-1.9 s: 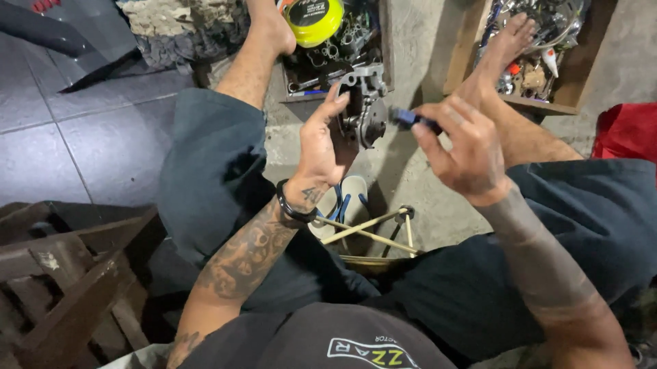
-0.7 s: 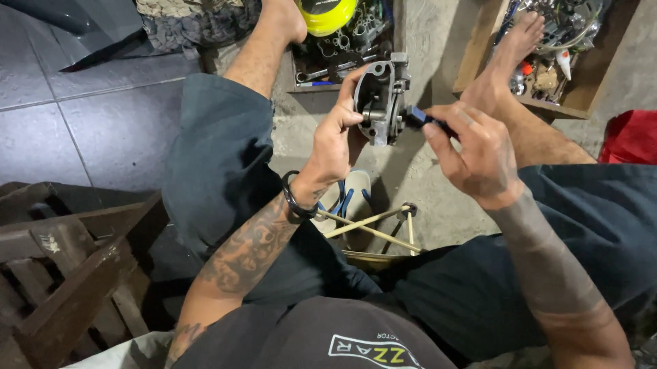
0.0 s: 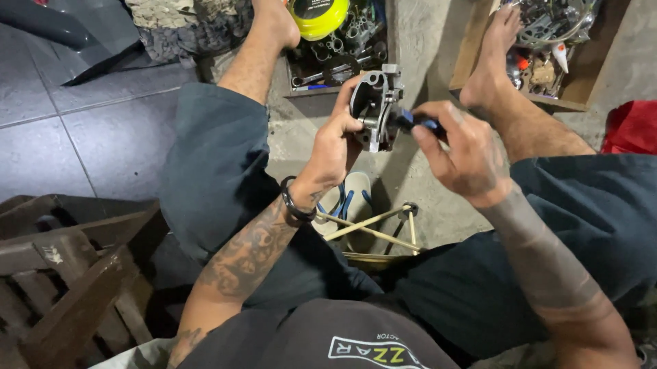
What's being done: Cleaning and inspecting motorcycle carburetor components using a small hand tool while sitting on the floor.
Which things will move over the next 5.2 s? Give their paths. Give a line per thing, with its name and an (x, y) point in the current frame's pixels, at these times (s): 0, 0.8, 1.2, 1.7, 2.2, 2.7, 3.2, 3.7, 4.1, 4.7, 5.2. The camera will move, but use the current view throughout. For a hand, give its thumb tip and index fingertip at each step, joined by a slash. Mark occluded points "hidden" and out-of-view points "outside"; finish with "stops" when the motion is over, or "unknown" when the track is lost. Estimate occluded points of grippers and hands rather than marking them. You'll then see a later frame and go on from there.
metal carburetor assembly: (377, 108) (381, 143) (377, 141) (376, 143) (376, 143) (375, 141) (375, 143) (375, 144) (374, 137) (370, 130) (354, 118)
small blue brush: (423, 124) (445, 135) (440, 136) (425, 145) (430, 140) (422, 142) (424, 143) (425, 141) (429, 135) (432, 126) (421, 125)
left hand: (360, 125)/(371, 76) (378, 126)/(381, 117) (379, 124)/(381, 121) (382, 125)/(381, 127) (381, 124)/(378, 127) (379, 125)/(377, 126) (378, 125)/(378, 124) (377, 125)/(378, 125) (375, 123)/(378, 118) (368, 111)/(373, 109) (354, 93)/(363, 98)
right hand: (418, 127)/(417, 113) (409, 150)/(412, 135) (407, 148)/(408, 136) (396, 153)/(396, 143) (400, 149)/(400, 139) (395, 150)/(393, 140) (397, 150)/(396, 140) (397, 151)/(396, 140) (400, 144)/(399, 135) (396, 138)/(397, 126) (379, 135)/(384, 122)

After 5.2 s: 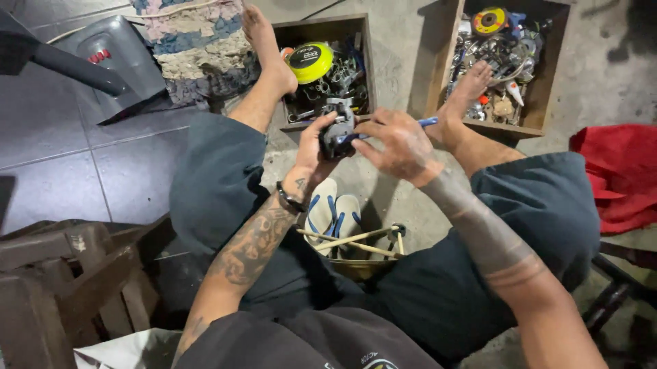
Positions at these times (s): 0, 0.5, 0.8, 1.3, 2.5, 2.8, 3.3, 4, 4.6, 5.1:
metal carburetor assembly: (337, 130) (330, 133) (328, 128) (341, 118) (337, 124) (333, 127) stops
small blue brush: (388, 130) (391, 124) (385, 122) (406, 98) (403, 101) (397, 103) (383, 120) (393, 106) (386, 114) (385, 115)
left hand: (335, 110)/(343, 115) (320, 116)/(333, 119) (319, 110)/(334, 112) (328, 101)/(344, 107) (321, 107)/(340, 112) (321, 111)/(338, 117) (319, 107)/(333, 116) (325, 105)/(339, 112) (321, 105)/(335, 114) (320, 107)/(335, 113)
right hand: (355, 140)/(359, 130) (356, 137)/(359, 126) (348, 138)/(352, 125) (367, 116)/(374, 108) (357, 121)/(364, 108) (354, 124)/(361, 112) (347, 133)/(351, 123) (354, 125)/(359, 112) (348, 131)/(353, 121) (349, 128)/(357, 116)

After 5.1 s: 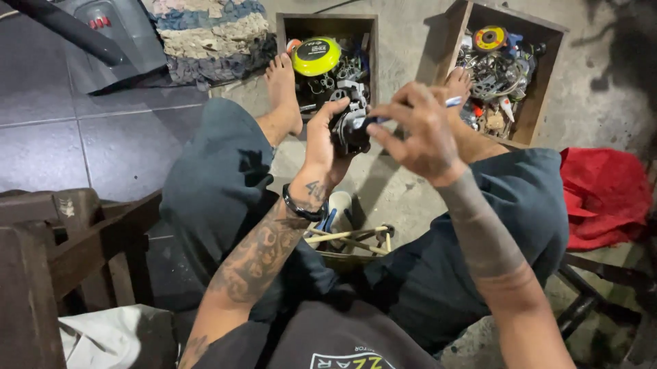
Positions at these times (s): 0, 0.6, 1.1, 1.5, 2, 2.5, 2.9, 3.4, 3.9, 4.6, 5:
small blue brush: (407, 113) (402, 117) (413, 105) (400, 119) (407, 111) (411, 109) (406, 113) (406, 106) (394, 123) (399, 120) (401, 113)
left hand: (343, 100)/(356, 108) (341, 100)/(353, 110) (339, 102)/(348, 110) (335, 101)/(348, 108) (336, 101)/(344, 107) (333, 101)/(345, 106) (335, 105)/(343, 110) (334, 105)/(344, 112) (334, 108)/(347, 115) (338, 111)/(344, 123) (336, 111)/(342, 123)
right hand: (370, 122)/(379, 112) (367, 126)/(371, 118) (372, 118)/(381, 111) (361, 130)/(369, 122) (365, 124)/(376, 115) (366, 121)/(378, 113) (365, 125)/(376, 117) (366, 120)/(375, 113) (356, 133)/(363, 125) (361, 132)/(364, 124) (361, 125)/(367, 118)

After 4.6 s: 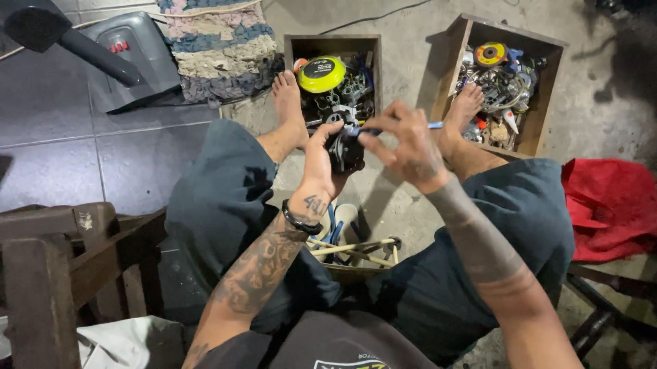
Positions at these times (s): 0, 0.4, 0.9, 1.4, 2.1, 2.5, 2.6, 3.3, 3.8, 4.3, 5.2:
small blue brush: (396, 128) (398, 122) (385, 136) (395, 124) (394, 127) (391, 135) (394, 131) (404, 124) (393, 142) (405, 127) (404, 129)
right hand: (359, 140)/(363, 132) (360, 134)/(365, 127) (352, 147)/(355, 139) (360, 138)/(365, 128) (358, 141)/(362, 132) (355, 146)/(361, 138) (360, 144)/(365, 137) (366, 138)/(372, 132) (360, 155)/(367, 146) (371, 135)/(377, 133) (364, 142)/(374, 133)

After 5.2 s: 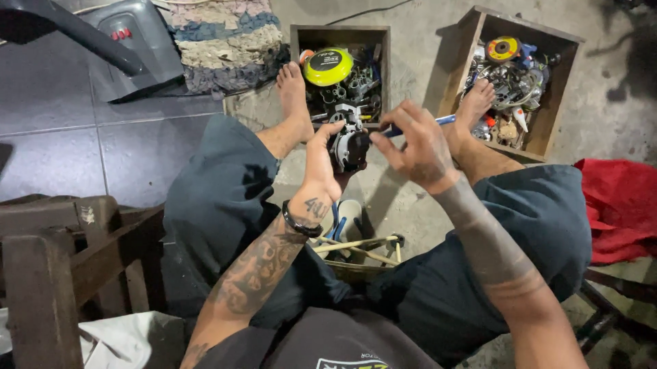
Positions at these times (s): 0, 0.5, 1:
small blue brush: (411, 128) (396, 142) (410, 128)
right hand: (369, 140)/(380, 132) (362, 155)/(371, 148) (367, 146)/(377, 138)

